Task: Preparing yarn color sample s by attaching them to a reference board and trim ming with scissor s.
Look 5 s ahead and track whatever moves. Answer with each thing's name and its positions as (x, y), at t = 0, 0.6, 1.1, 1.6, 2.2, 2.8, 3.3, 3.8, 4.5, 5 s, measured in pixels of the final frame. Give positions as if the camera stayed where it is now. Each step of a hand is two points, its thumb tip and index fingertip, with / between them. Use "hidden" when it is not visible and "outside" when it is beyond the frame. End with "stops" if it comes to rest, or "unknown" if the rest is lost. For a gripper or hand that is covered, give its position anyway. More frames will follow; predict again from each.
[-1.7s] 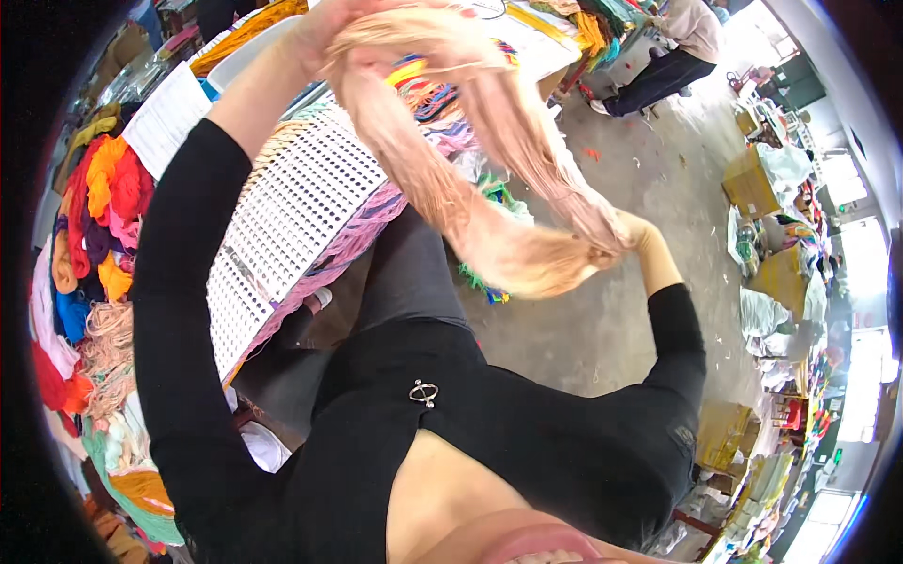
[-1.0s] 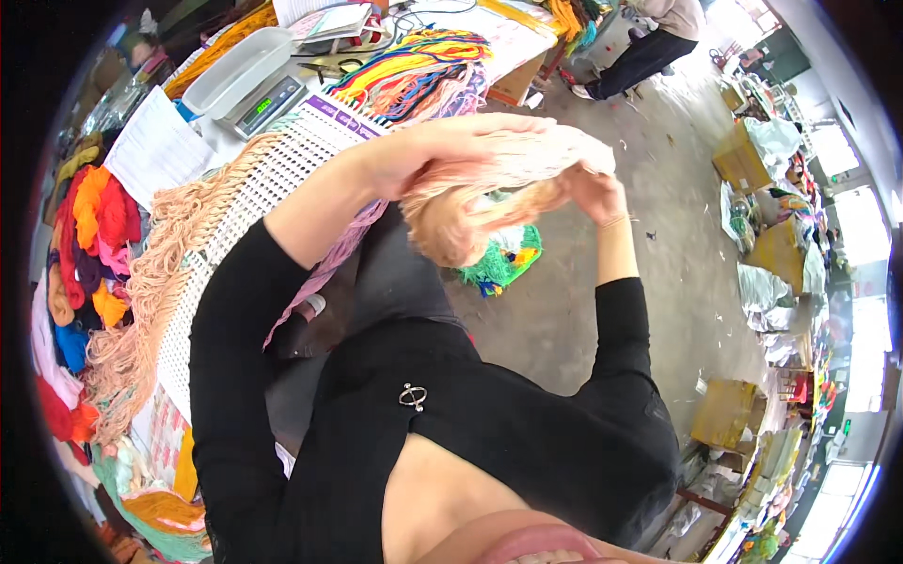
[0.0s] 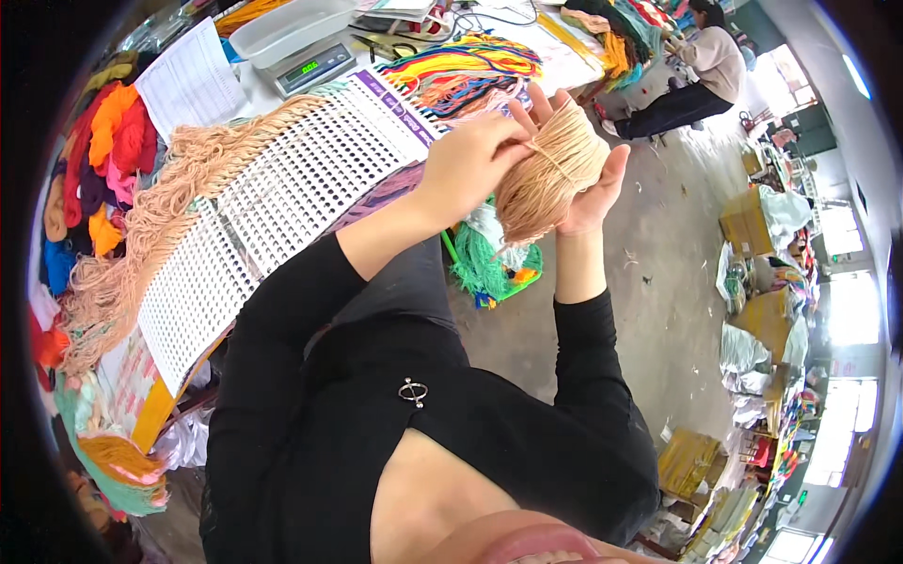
peach yarn skein: (550, 172) (490, 192) (442, 230) (456, 260) (402, 271) (394, 266) (402, 253) (424, 256) (439, 253) (422, 239)
black-handled scissors: (384, 48) (384, 48) (384, 48) (384, 48) (379, 53) (485, 81) (455, 284) (442, 278) (463, 274) (516, 246)
left hand: (528, 151)/(524, 138) (453, 170)/(450, 181) (433, 117)/(445, 107) (447, 276)/(454, 306) (387, 279)/(403, 281) (351, 220)/(392, 237) (371, 217)/(390, 242) (416, 268)/(395, 290) (438, 259)/(420, 271) (413, 227)/(431, 237)
right hand: (637, 145)/(558, 90) (546, 137)/(514, 123) (457, 244)/(417, 256) (474, 226)/(461, 231) (393, 66)/(392, 49) (468, 87)/(469, 83) (462, 300)/(444, 302) (442, 294)/(438, 293) (456, 288)/(463, 299) (504, 241)/(494, 240)

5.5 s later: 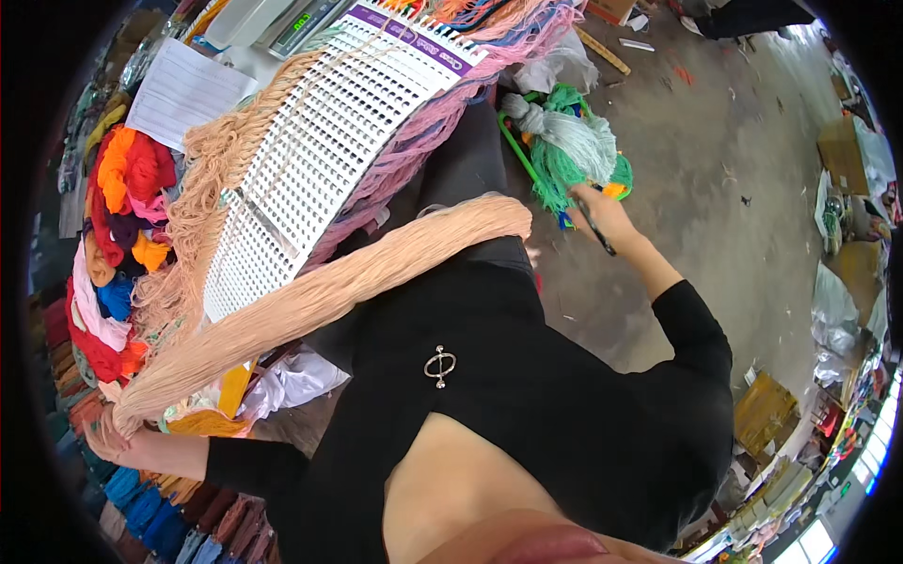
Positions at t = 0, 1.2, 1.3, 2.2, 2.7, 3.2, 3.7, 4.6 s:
peach yarn skein: (317, 299) (357, 284) (356, 288) (303, 324) (296, 324) (291, 313) (228, 341) (289, 305)
black-handled scissors: (595, 230) (601, 222) (607, 218) (455, 268) (456, 264) (462, 227) (319, 308) (414, 2)
left hand: (99, 413)/(100, 408) (141, 430)/(141, 422) (145, 427)/(148, 419) (147, 437)/(147, 437) (146, 437)/(147, 439) (154, 431)/(154, 430) (146, 352)/(142, 338) (178, 375)/(172, 357)
right hand: (571, 213)/(574, 195) (596, 211)/(594, 211) (604, 195)/(602, 197) (466, 271)/(453, 259) (466, 266)/(460, 254) (462, 250)/(457, 242) (338, 327)/(323, 310) (383, 23)/(404, 3)

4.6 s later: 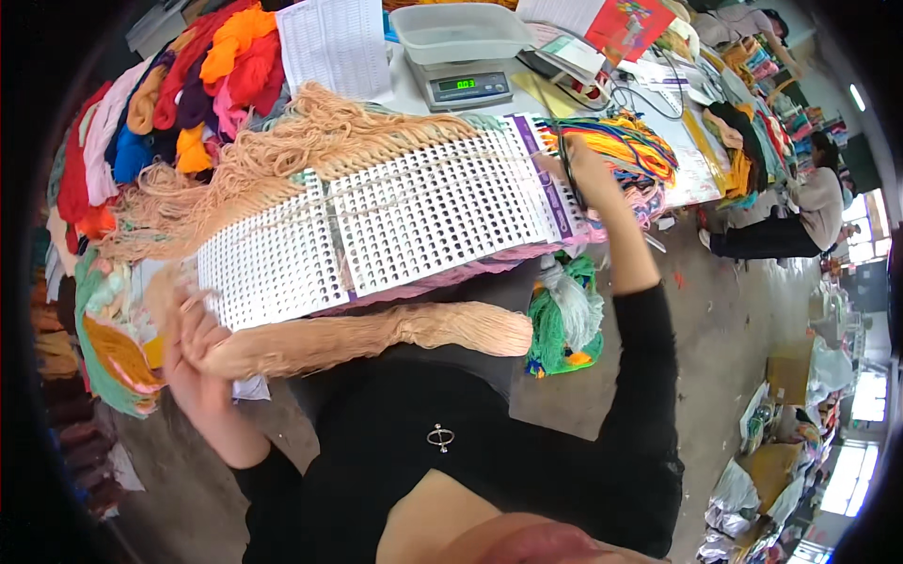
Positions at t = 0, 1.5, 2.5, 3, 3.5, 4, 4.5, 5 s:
peach yarn skein: (339, 338) (295, 390) hidden hidden (156, 221) (298, 223) stops
black-handled scissors: (564, 155) (536, 94) stops
small bunch of peach yarn strands: (416, 169) hidden (475, 158) (545, 129) (608, 94) (439, 176) (433, 188) (429, 183)
left hand: (170, 318)/(176, 296) (148, 410)/(144, 400) unknown
right hand: (538, 157)/(555, 148) (359, 361)/(346, 400) (579, 141)/(583, 141) (605, 105)/(607, 111) (664, 74)/(653, 69) (426, 194)/(421, 202) (411, 210)/(412, 220) (411, 203)/(404, 215)

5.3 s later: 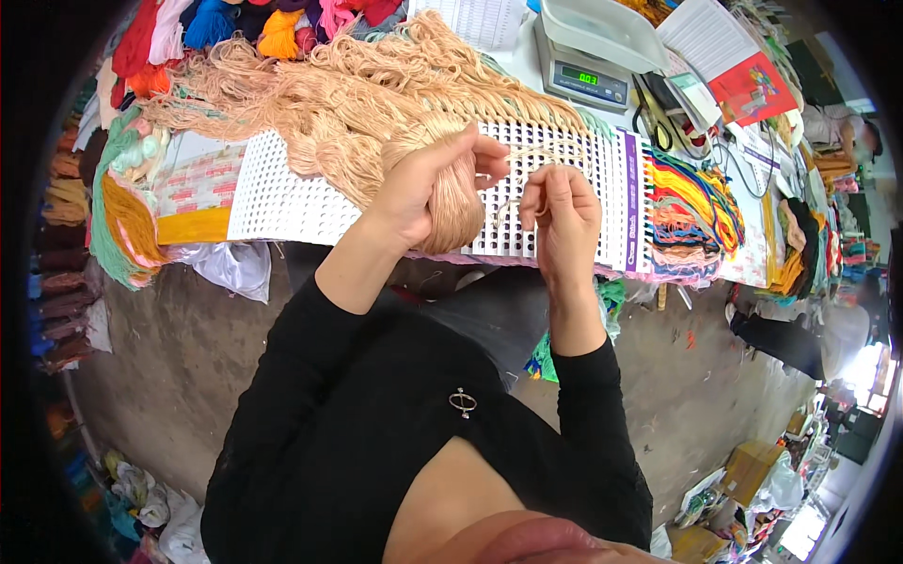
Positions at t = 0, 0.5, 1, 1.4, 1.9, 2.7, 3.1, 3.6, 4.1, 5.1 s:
peach yarn skein: (388, 148) (395, 150) (392, 150) (395, 148) (394, 148) (407, 151) (408, 154) (399, 158) (279, 129) (384, 98)
small bunch of peach yarn strands: (536, 166) (525, 170) (535, 176) (536, 174) (535, 175) (534, 174) (535, 177) (605, 178) (700, 238) (758, 250)
left hand: (467, 126)/(498, 143) (485, 135)/(519, 145) (468, 130)/(498, 139) (470, 133)/(501, 143) (471, 133)/(501, 142) (495, 143)/(534, 152) (501, 149)/(536, 159) (351, 51)/(353, 73) (151, 49)/(179, 14) outside
right hand: (547, 173)/(524, 178) (512, 180)/(506, 186) (540, 182)/(529, 190) (541, 182)/(528, 189) (537, 186)/(526, 193) (513, 184)/(506, 184) (513, 187)/(505, 177) (686, 188)/(676, 195) (793, 222)/(786, 225) (803, 181)/(801, 170)

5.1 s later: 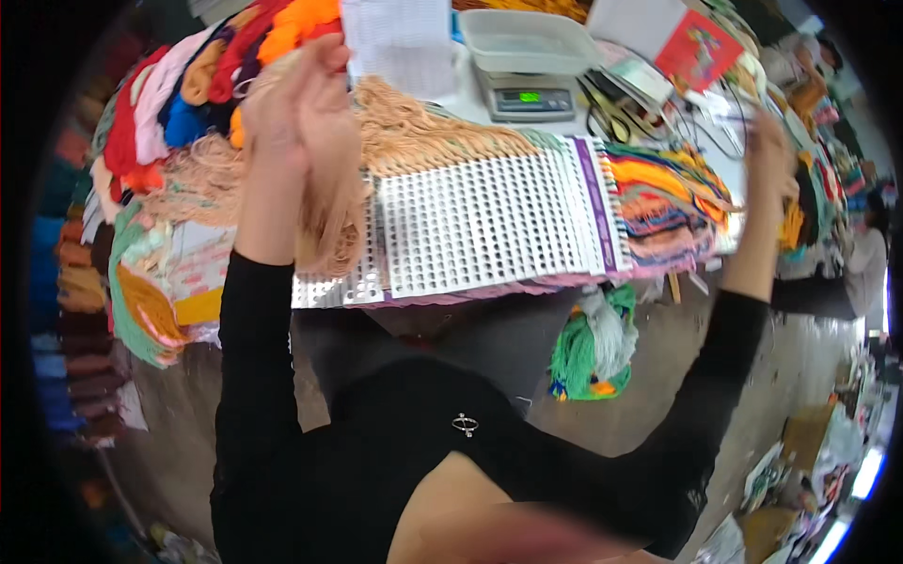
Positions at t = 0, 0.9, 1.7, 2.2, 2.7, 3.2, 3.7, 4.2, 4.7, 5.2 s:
peach yarn skein: (327, 176) (398, 156) (417, 144) (408, 142) (405, 146) (428, 142) (456, 138) (423, 147) (431, 146) (395, 136)
small bunch of peach yarn strands: (734, 211) (557, 159) (552, 157) (550, 156) (536, 154) (550, 146) (529, 117) (549, 157) (545, 163) (495, 116)
left hand: (314, 55)/(342, 41) (554, 157)/(549, 165) (557, 155)/(561, 161) (551, 152)/(552, 162) (530, 141)/(529, 156) (551, 137)/(549, 145) (514, 65)/(516, 71) (530, 141)/(539, 117) (536, 150)/(549, 125) (431, 74)/(430, 70)
right hand: (756, 123)/(752, 113) (559, 156)/(560, 159) (555, 154)/(555, 157) (556, 151)/(555, 156) (547, 160)/(551, 151) (565, 153)/(567, 143) (550, 160)/(552, 157) (553, 161)/(560, 157) (547, 167)/(558, 155) (539, 159)/(529, 146)

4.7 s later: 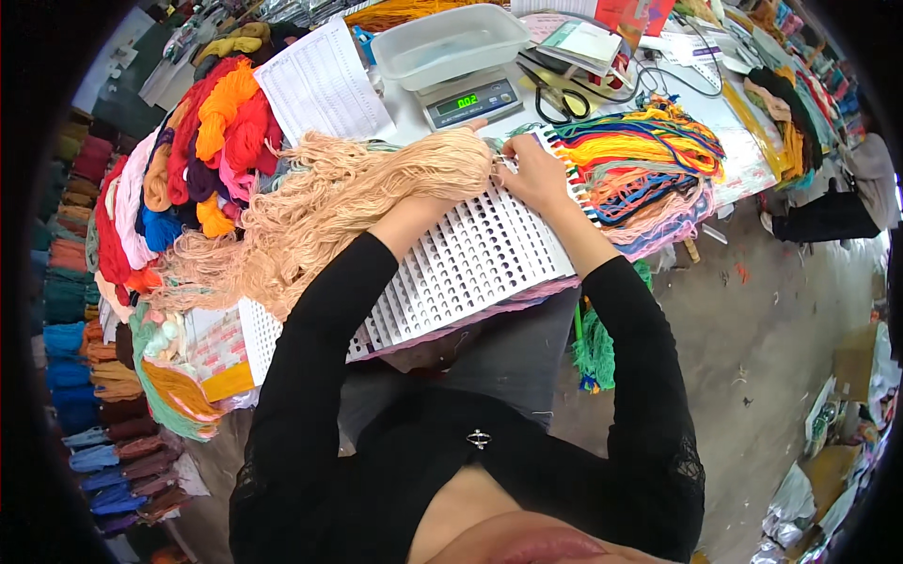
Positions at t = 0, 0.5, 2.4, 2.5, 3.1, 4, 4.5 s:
peach yarn skein: (374, 186) (337, 187) (332, 200) stops
small bunch of peach yarn strands: (498, 164) (428, 133) hidden hidden hidden hidden hidden
left hand: (483, 154)/(490, 121) (350, 114)/(349, 110) (386, 122)/(425, 117) (386, 121)/(425, 116) (381, 124)/(427, 142) (391, 126)/(426, 125) (393, 128)/(435, 135)
right hand: (502, 167)/(512, 150) (489, 162)/(474, 152) (486, 157)/(476, 180) (486, 158)/(477, 180) (532, 127)/(509, 137) (496, 155)/(481, 182) (462, 193)/(448, 218)

